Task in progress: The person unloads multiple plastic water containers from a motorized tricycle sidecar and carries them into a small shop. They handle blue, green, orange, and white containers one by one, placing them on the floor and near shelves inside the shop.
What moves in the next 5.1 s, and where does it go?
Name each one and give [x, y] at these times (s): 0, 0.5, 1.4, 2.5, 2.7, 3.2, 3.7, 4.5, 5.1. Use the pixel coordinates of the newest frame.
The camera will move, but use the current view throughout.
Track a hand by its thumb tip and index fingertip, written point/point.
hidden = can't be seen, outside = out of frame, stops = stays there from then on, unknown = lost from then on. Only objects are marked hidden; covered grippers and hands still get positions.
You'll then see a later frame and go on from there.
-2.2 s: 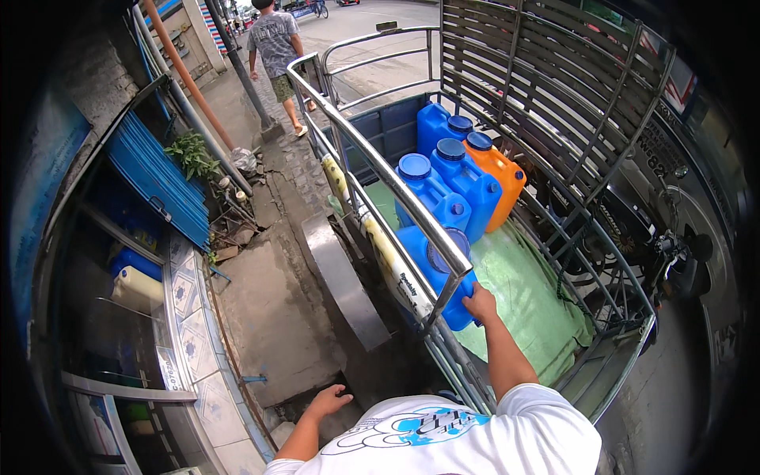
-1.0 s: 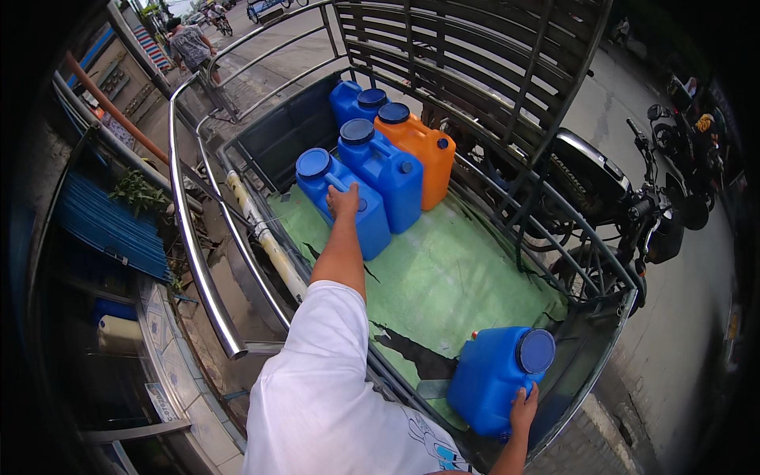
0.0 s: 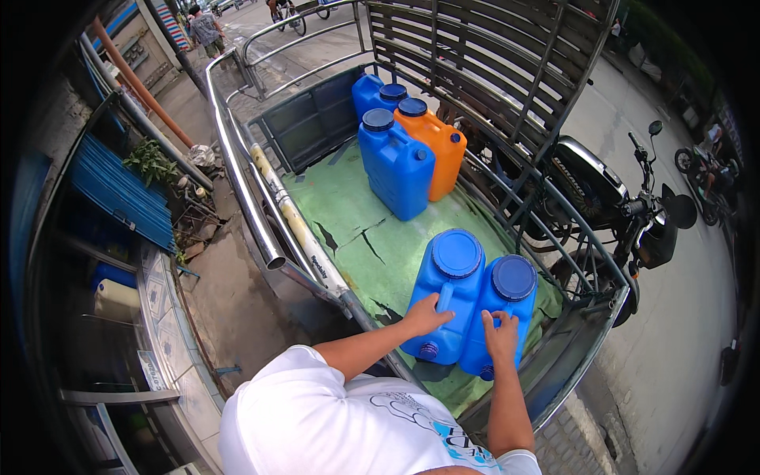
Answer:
blue water container with dark cap: [499, 315] [537, 342] [469, 329] [466, 325] [471, 331] [476, 347] [480, 354] [484, 358] [496, 369]
blue water container with red spigot: [443, 297] [451, 278] [563, 282] [545, 289] [548, 283] [550, 280] [556, 270] [563, 303] [570, 263]
blue plastic water container: [395, 164] [395, 164] [397, 165] [428, 238] [428, 238] [428, 238] [428, 238] [428, 238] [389, 221]
orange plastic water container: [437, 148] [437, 148] [437, 148] [429, 153] [413, 158] [388, 164] [408, 91] [530, 167] [451, 279]
left hand: [456, 316]/[442, 309] [501, 383]/[493, 328] [406, 139]/[395, 144] [442, 128]/[434, 122] [416, 133]/[401, 129] [372, 158]/[373, 161] [369, 79]/[372, 78] [445, 118]/[452, 126] [441, 209]/[443, 215]
right hand: [485, 314]/[495, 315] [486, 339]/[502, 328] [533, 354]/[534, 351] [536, 356]/[532, 355] [534, 353]/[531, 353] [530, 356]/[529, 355] [530, 339]/[527, 342] [522, 331]/[523, 334] [521, 329]/[516, 332]

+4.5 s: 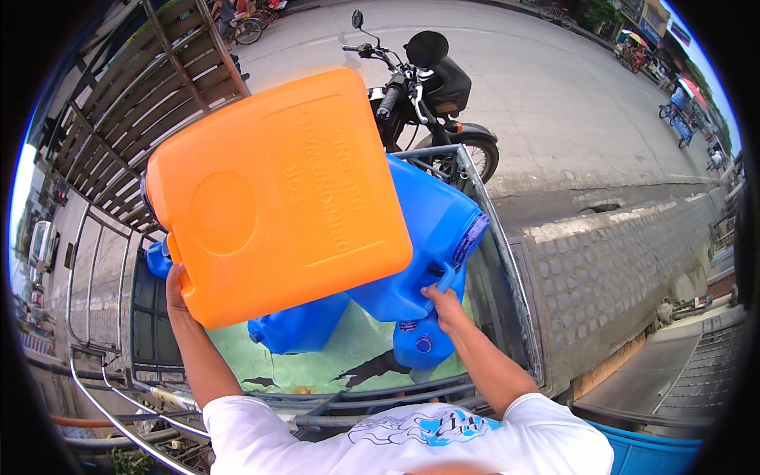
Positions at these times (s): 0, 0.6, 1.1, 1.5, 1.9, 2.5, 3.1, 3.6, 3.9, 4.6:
blue water container with dark cap: [424, 338] [432, 335] [463, 368] [622, 315] [629, 439] outside outside outside outside outside
blue water container with red spigot: [422, 237] [383, 208] [457, 211] hidden [717, 375] [560, 454] outside hidden outside outside
blue plastic water container: [297, 327] [265, 337] [263, 343] [281, 343] [393, 322] [649, 217] [631, 329] [618, 385] [599, 432] outside
orange plastic water container: [279, 196] [344, 316] [326, 310] [388, 270] [527, 260] [634, 253] [626, 363] [606, 414] [587, 454] outside
left hand: [187, 264]/[198, 258] [275, 293]/[283, 291] [276, 285]/[285, 282] [316, 291]/[324, 286] [432, 306]/[422, 295] [643, 201]/[632, 187] [645, 330]/[642, 324] [620, 398]/[620, 395] [594, 447]/[595, 443] outside
right hand: [423, 290]/[426, 290] [418, 293]/[419, 298] [497, 292]/[496, 292] unknown

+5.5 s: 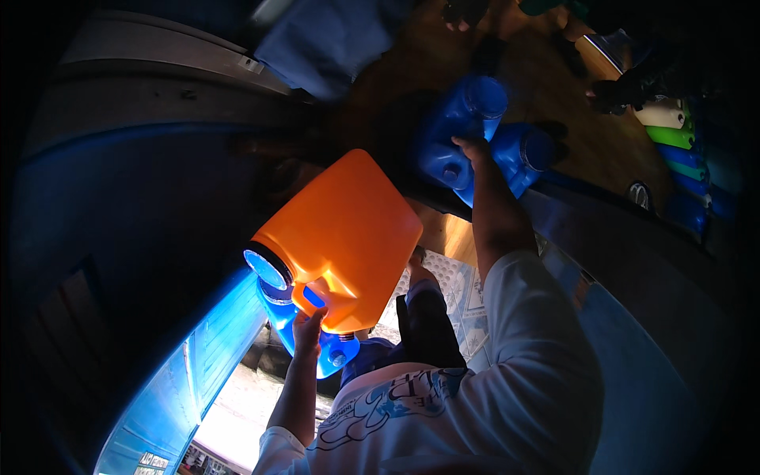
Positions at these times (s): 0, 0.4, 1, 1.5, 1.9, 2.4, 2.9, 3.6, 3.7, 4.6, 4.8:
blue water container with dark cap: [457, 131] [436, 138] [436, 138] [436, 138] hidden hidden hidden hidden hidden hidden hidden
blue water container with red spigot: [517, 160] [621, 91] [621, 91] [621, 91] [621, 91] hidden hidden hidden hidden hidden hidden
blue plastic water container: [303, 332] [305, 319] [354, 187] [422, 123] [428, 135] [428, 135] [428, 135] hidden hidden hidden hidden
orange plastic water container: [338, 243] [349, 230] [454, 169] [477, 152] [489, 164] [489, 164] [489, 164] [489, 164] [489, 164] hidden hidden
left hand: [324, 309]/[320, 304] [336, 296]/[330, 293] [347, 185]/[343, 168] [421, 121]/[415, 118] [414, 182]/[406, 155] [336, 292]/[334, 276] [289, 330]/[288, 315] [405, 470]/[418, 459] [404, 471]/[417, 459] outside outside
right hand: [451, 138]/[461, 134] [327, 290]/[335, 269] [458, 178]/[475, 163] [475, 160]/[494, 153] [464, 228]/[475, 219] [402, 365]/[415, 355] [375, 417]/[384, 412] [342, 473]/[340, 470] [338, 474]/[337, 472] outside outside

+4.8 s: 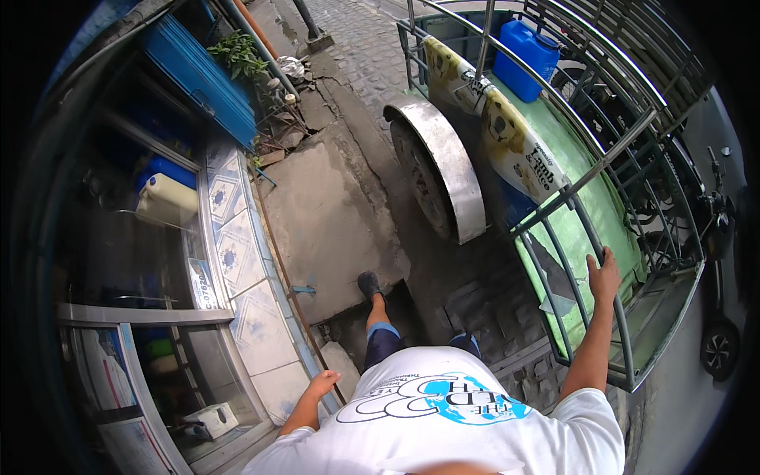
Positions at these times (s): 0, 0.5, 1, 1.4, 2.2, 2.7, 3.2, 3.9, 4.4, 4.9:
blue water container with blue cap: [526, 59] [526, 59] [526, 59] [526, 59] [526, 59] [526, 59] [533, 59] [524, 111] outside outside
left hand: [339, 375]/[337, 376] [269, 206]/[264, 209] [289, 178]/[286, 184] [258, 154]/[257, 162] [318, 69]/[313, 74] [380, 19]/[378, 22] [411, 12]/[408, 13] [435, 8]/[433, 10] [451, 16]/[448, 19] [467, 20]/[465, 24]
right hand: [591, 258]/[606, 248] [594, 265]/[614, 275] [395, 48]/[399, 38] outside outside outside outside [514, 42]/[515, 46] outside outside

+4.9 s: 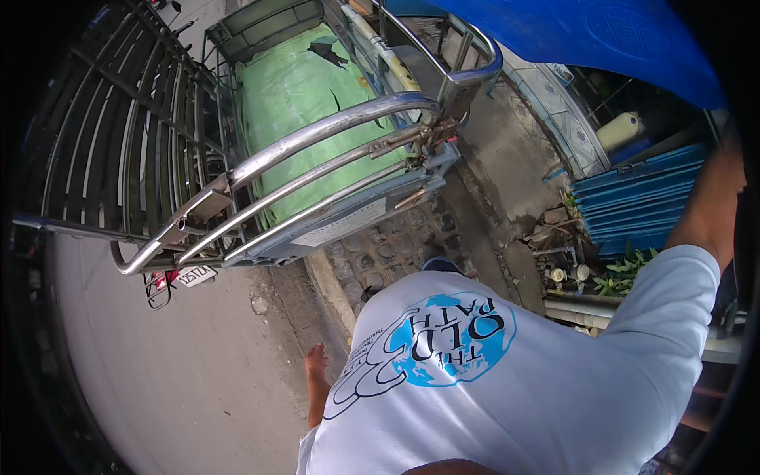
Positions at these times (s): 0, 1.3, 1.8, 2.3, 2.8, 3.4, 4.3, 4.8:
blue water container with blue cap: [594, 36] [547, 257] [557, 182] [536, 102] [489, 42] [425, 34] [366, 32] [400, 9]
left hand: [320, 341]/[324, 344] [467, 186]/[454, 189] [456, 120]/[446, 127] [464, 120]/[463, 131] [449, 9]/[443, 12] outside outside outside
right hand: [685, 74]/[684, 65] [575, 240]/[574, 246] [577, 150]/[576, 160] [545, 61]/[547, 69] [491, 8]/[492, 9] outside outside outside

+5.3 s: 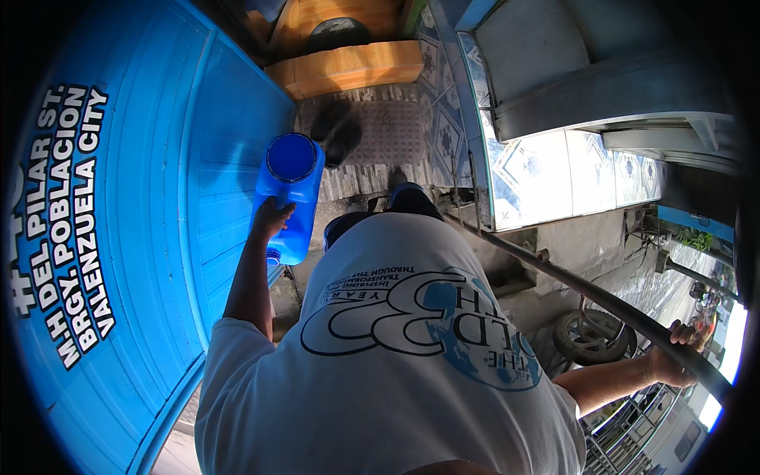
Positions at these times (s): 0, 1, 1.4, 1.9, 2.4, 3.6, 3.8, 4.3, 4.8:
blue water container with blue cap: [287, 198] [320, 160] [351, 29] outside outside outside outside outside outside
left hand: [294, 205]/[285, 208] [321, 160]/[309, 168] [347, 26]/[343, 35] outside [260, 53]/[250, 57] [257, 37]/[256, 49] [268, 13]/[264, 24] outside outside
right hand: [694, 378]/[706, 323] [507, 2]/outside outside outside outside outside outside outside outside

